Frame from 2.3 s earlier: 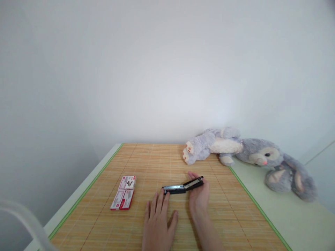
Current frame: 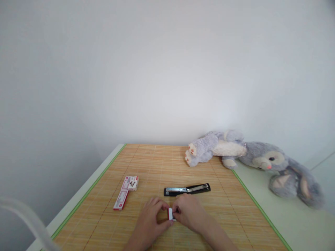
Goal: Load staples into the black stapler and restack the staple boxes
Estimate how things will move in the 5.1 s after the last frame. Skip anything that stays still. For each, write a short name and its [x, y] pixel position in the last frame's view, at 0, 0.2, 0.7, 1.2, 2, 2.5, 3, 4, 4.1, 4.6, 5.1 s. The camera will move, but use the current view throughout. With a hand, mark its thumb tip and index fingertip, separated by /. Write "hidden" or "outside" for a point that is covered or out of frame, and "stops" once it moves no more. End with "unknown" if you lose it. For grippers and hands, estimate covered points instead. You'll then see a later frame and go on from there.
black stapler: [187, 190] [187, 190] [187, 190] [187, 190] [190, 202] [190, 203] [191, 203] [196, 199] [196, 201] [182, 201] [182, 200]
red and white staple box: [172, 214] [175, 214] [185, 213] [181, 215] [183, 218] [183, 218] [183, 218] [185, 215] [179, 217] [175, 205] [175, 207]
silver strip of staples: hidden [176, 214] [176, 214] [180, 213] [175, 203] [173, 203] hidden hidden hidden hidden hidden
left hand: [170, 222]/[168, 213] [170, 223]/[168, 213] [172, 223]/[173, 212] [168, 200]/[165, 189] [173, 212]/[173, 202] [172, 212]/[173, 202] [172, 211]/[173, 201] [178, 237]/[198, 222] [174, 231]/[190, 211] [171, 217]/[177, 192] [127, 200]/[119, 192]
right hand: [177, 214]/[173, 215] [184, 212]/[180, 213] [193, 221]/[188, 210] [185, 217]/[181, 212] [182, 205]/[179, 205] [184, 209]/[179, 207] [204, 204]/[201, 200] [192, 193]/[192, 192] [193, 193]/[193, 192] [181, 193]/[181, 191] [188, 192]/[186, 187]

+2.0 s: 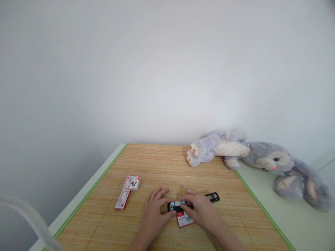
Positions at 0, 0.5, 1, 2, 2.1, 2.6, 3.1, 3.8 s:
black stapler: [192, 203] [192, 204] [193, 204] [198, 200] [198, 202] [184, 202] stops
red and white staple box: [185, 219] [185, 219] [185, 219] [187, 216] [181, 219] [176, 206] [176, 209] [176, 209]
red and white staple box: [122, 200] [122, 200] [122, 200] [122, 200] [122, 200] [122, 200] [123, 199] [175, 204]
left hand: [174, 213]/[175, 202] [173, 213]/[175, 202] [173, 212]/[175, 202] [179, 238]/[200, 224] [175, 233]/[192, 212] [172, 218]/[179, 192] [128, 200]/[121, 192] [176, 220]/[173, 190]
right hand: [184, 206]/[180, 206] [186, 210]/[181, 208] [206, 206]/[203, 201] [194, 194]/[194, 193] [195, 194]/[195, 193] [183, 194]/[183, 192] [190, 192]/[188, 188] [190, 193]/[186, 188]

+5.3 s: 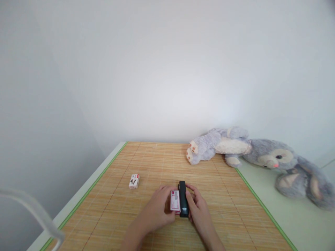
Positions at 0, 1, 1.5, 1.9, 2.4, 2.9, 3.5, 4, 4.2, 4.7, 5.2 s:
black stapler: [183, 199] [184, 199] [184, 199] [212, 195] [230, 193] stops
red and white staple box: [175, 200] [175, 202] [176, 203] [206, 197] [225, 199] stops
white staple box with picture: [135, 181] [176, 186] [175, 188] [202, 186] [218, 183] stops
left hand: [174, 215]/[181, 191] [173, 181]/[174, 181] [176, 197]/[172, 186] [206, 195]/[196, 183] [212, 196]/[212, 179] [220, 204]/[219, 185] [174, 207]/[170, 188] stops
right hand: [188, 191]/[185, 186] [181, 214]/[188, 192] [183, 220]/[184, 193] [215, 214]/[211, 189] [232, 212]/[230, 189] [231, 210]/[228, 190] [211, 226]/[207, 211] [186, 212]/[189, 192] stops

